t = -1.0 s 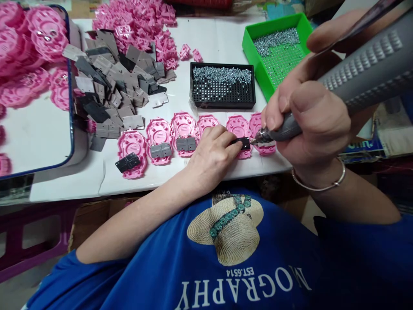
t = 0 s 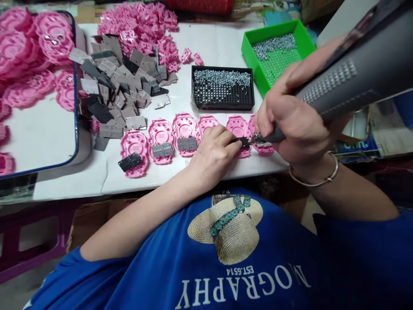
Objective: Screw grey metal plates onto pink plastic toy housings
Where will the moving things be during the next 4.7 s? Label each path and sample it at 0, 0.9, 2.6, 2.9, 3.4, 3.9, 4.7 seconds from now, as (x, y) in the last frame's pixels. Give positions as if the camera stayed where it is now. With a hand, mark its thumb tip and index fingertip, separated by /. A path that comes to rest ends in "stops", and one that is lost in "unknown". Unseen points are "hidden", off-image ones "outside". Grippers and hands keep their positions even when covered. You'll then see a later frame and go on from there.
grey electric screwdriver: (336, 86) outside hidden hidden (338, 78) outside outside
left hand: (241, 149)/(239, 147) (239, 147)/(243, 143) (244, 159)/(245, 148) (246, 178)/(250, 164) (243, 171)/(246, 160) (240, 172)/(244, 162) (241, 161)/(248, 151)
right hand: (262, 105)/(282, 65) outside unknown

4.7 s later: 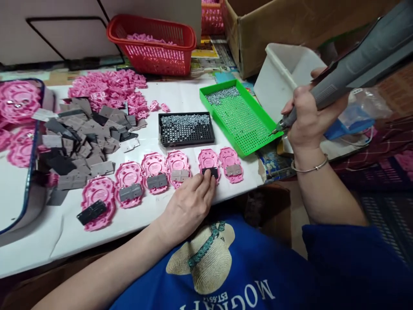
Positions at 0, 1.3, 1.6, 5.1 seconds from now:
grey electric screwdriver: (345, 76) hidden (221, 133) (279, 135)
pink housing with black plate: (209, 165) (212, 167) (213, 167) (229, 164)
pink housing with light grey plate: (179, 169) (179, 169) (179, 169) (199, 172)
left hand: (207, 191)/(215, 179) (210, 194)/(213, 183) (210, 194)/(213, 183) (197, 188)/(204, 181)

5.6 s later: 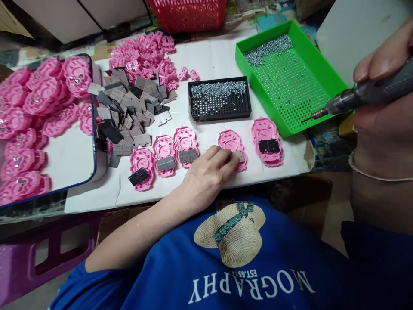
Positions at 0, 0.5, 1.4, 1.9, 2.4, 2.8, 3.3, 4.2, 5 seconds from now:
grey electric screwdriver: (381, 91) hidden hidden outside outside (301, 96) (301, 95) (293, 96) hidden
pink housing with light grey plate: (232, 150) (241, 146) (247, 144) (240, 149) (225, 154) (222, 155) (223, 155) (222, 155) (233, 152)

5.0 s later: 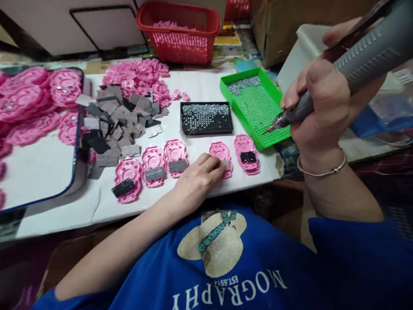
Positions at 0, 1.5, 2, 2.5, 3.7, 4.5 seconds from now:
grey electric screwdriver: (348, 71) hidden hidden hidden (268, 119) (290, 129)
left hand: (220, 172)/(227, 168) (218, 173)/(223, 168) (217, 170)/(221, 167) (217, 172)/(222, 167) (218, 172)/(222, 166) (229, 175)/(223, 162)

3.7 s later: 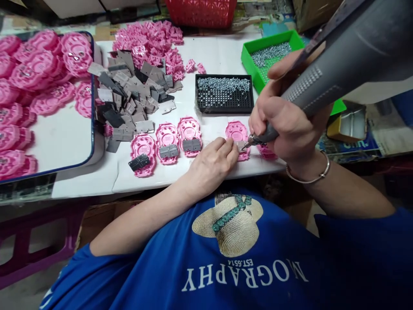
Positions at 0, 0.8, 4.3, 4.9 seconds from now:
grey electric screwdriver: (323, 77) (359, 88) hidden hidden
left hand: (233, 154)/(237, 149) (244, 158)/(238, 144) (241, 161)/(241, 153) (240, 161)/(241, 153)
right hand: (259, 108)/(274, 78) (311, 92)/(336, 40) unknown

